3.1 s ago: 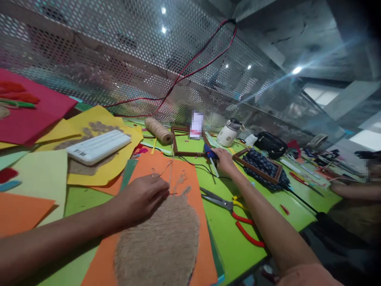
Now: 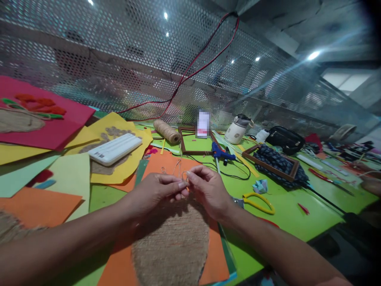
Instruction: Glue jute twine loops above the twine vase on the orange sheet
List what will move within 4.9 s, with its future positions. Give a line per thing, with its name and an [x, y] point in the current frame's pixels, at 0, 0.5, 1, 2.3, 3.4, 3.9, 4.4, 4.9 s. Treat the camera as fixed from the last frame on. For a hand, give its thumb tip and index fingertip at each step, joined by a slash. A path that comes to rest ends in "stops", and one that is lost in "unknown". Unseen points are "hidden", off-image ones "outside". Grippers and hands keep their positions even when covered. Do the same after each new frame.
short piece of jute twine: [185, 180] [184, 188] [185, 184] [183, 199] [187, 196] [188, 190] [187, 195] [182, 193]
right hand: [186, 174]/[189, 176] [186, 177]/[188, 179] [187, 174]/[188, 178] [187, 183]/[187, 189] [192, 185]/[187, 188] [195, 187]/[187, 194] [195, 190]/[187, 197] [186, 184]/[188, 183]

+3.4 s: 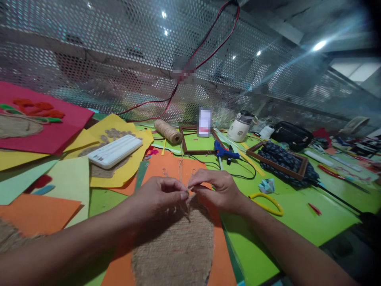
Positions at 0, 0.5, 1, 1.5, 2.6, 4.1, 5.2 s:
left hand: [193, 193]/[187, 198] [192, 197]/[189, 200] [193, 195]/[185, 206] [190, 188]/[185, 195] [188, 190]/[184, 200] [184, 189]/[184, 199] [171, 183]/[177, 182]
right hand: [194, 188]/[188, 191] [197, 190]/[188, 198] [197, 193]/[189, 202] [187, 187]/[189, 186] [184, 189]/[185, 191] [186, 184]/[184, 193] [196, 171]/[195, 174]

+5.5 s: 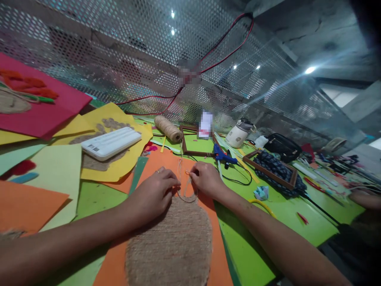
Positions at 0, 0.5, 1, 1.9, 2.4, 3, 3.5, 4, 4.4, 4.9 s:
left hand: [173, 187]/[180, 191] [172, 186]/[179, 189] [174, 188]/[178, 192] [183, 172]/[179, 179] [178, 177]/[178, 181] [177, 178]/[181, 179] stops

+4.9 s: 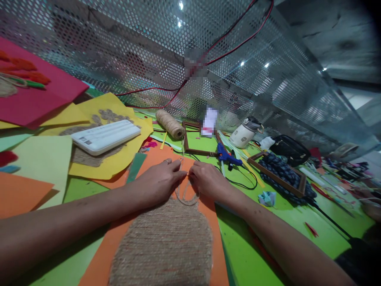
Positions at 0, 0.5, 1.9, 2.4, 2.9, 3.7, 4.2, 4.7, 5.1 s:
left hand: [179, 181]/[180, 181] [180, 181]/[180, 183] [181, 182]/[184, 184] [182, 181]/[184, 186] [177, 180]/[181, 184] [184, 181]/[185, 182] [185, 181]/[183, 184] [187, 183]/[189, 184] [185, 186]/[190, 182]

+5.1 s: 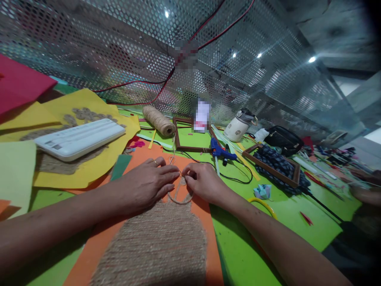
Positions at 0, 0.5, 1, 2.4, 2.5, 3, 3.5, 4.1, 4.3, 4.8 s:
short piece of jute twine: [180, 201] [181, 203] [181, 202] [181, 201] [181, 201] [181, 203] [172, 201] [168, 196] [168, 196] [171, 195]
left hand: [176, 187]/[182, 182] [180, 185]/[181, 185] [179, 185]/[177, 189] [180, 184]/[180, 185] [180, 184]/[181, 184] [180, 183]/[180, 183] [176, 185]/[175, 189] [172, 187]/[176, 189] [173, 187]/[173, 191] [174, 188]/[176, 188]
right hand: [189, 178]/[180, 177] [183, 178]/[179, 180] [184, 177]/[180, 181] [186, 177]/[181, 180] [186, 177]/[181, 181] [187, 180]/[182, 184] [180, 192]/[172, 194] [172, 203]/[164, 207] [173, 212]/[165, 214] [172, 205]/[166, 209]

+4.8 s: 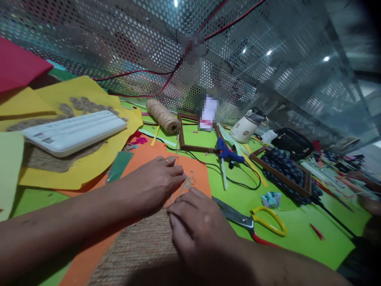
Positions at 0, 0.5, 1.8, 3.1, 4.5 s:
short piece of jute twine: [173, 199] [175, 206] stops
left hand: [177, 190]/[179, 191] [177, 188]/[180, 189] [181, 184]/[187, 185] [181, 185]/[181, 188] [177, 192]/[184, 199]
right hand: [175, 213]/[168, 217] [195, 176]/[186, 177] [196, 176]/[184, 180] [194, 177]/[187, 182] [193, 178]/[188, 183]

